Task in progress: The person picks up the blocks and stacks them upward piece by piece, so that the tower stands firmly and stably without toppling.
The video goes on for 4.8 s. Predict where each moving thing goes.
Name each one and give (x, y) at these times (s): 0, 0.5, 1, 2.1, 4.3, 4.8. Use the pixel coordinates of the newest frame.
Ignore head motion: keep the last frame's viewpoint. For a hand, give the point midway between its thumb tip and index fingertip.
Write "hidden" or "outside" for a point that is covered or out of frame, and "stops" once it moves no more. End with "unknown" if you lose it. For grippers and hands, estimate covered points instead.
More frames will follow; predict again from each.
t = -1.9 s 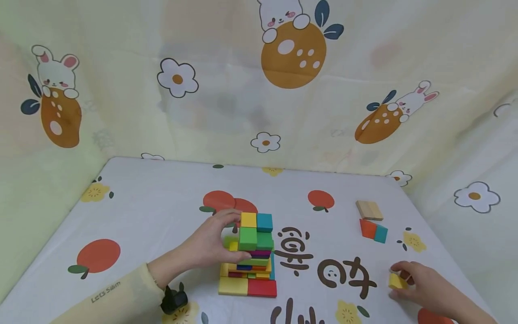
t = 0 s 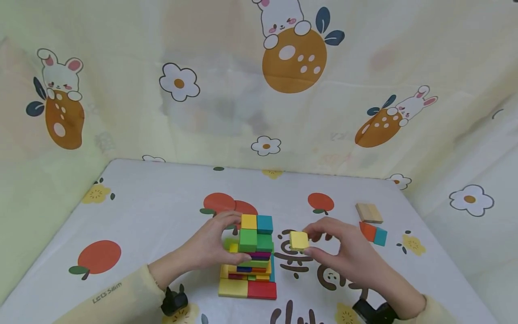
pale yellow cube: (299, 240) (268, 239) stops
plain wooden rectangular block: (375, 212) (375, 212) (375, 212) (375, 212) (376, 213) (349, 203)
right hand: (309, 243) (279, 240) (278, 239) (274, 230) (387, 217) unknown

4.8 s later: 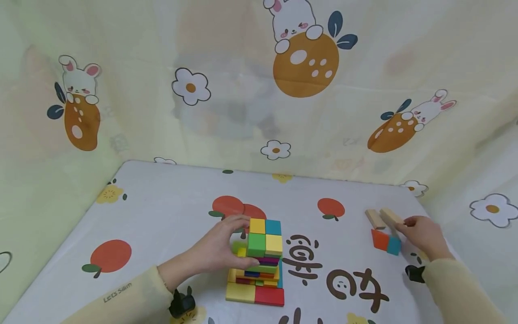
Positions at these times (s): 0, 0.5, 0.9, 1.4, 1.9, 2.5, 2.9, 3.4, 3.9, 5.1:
plain wooden rectangular block: (361, 209) (324, 195) (276, 213) (266, 223) stops
plain wooden rectangular block: (375, 219) (375, 219) (375, 219) (375, 219) (375, 219) (375, 219) (375, 219) (373, 218) (373, 218) (329, 200)

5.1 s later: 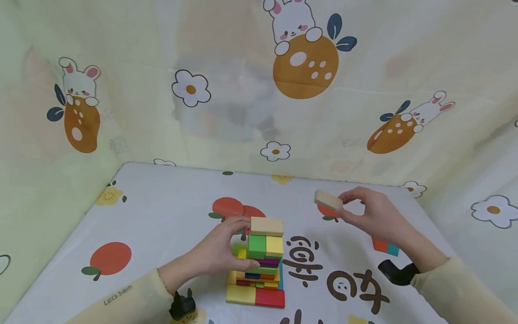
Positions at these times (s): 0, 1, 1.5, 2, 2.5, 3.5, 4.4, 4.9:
plain wooden rectangular block: (329, 201) (267, 241) stops
right hand: (343, 208) (288, 244) (289, 243) (279, 232) (277, 235) stops

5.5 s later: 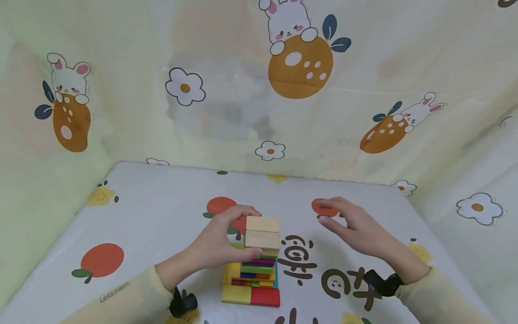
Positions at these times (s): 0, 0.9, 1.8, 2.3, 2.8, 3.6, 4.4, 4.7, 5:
teal triangular block: (386, 244) (384, 246) (388, 237) (388, 229) (302, 203) (262, 219) stops
right hand: (324, 211) (386, 235) (391, 235) (392, 227) (314, 204) (270, 220) (277, 211) (312, 201) (353, 207)

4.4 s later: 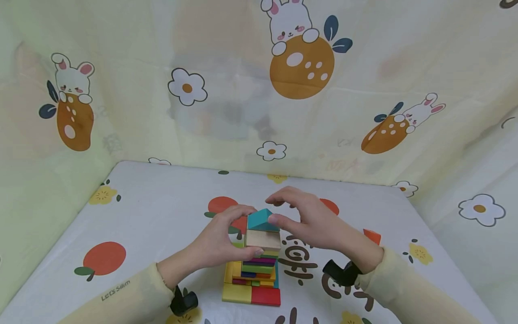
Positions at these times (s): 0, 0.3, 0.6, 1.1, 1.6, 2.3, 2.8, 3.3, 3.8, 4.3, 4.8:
orange triangular block: (372, 237) (372, 237) (372, 237) (372, 239) (360, 236) (327, 214) (268, 233) (263, 236) stops
right hand: (278, 211) (313, 201) (354, 208) (379, 236) (369, 234) (338, 218) (287, 233) (279, 238) (277, 227) stops

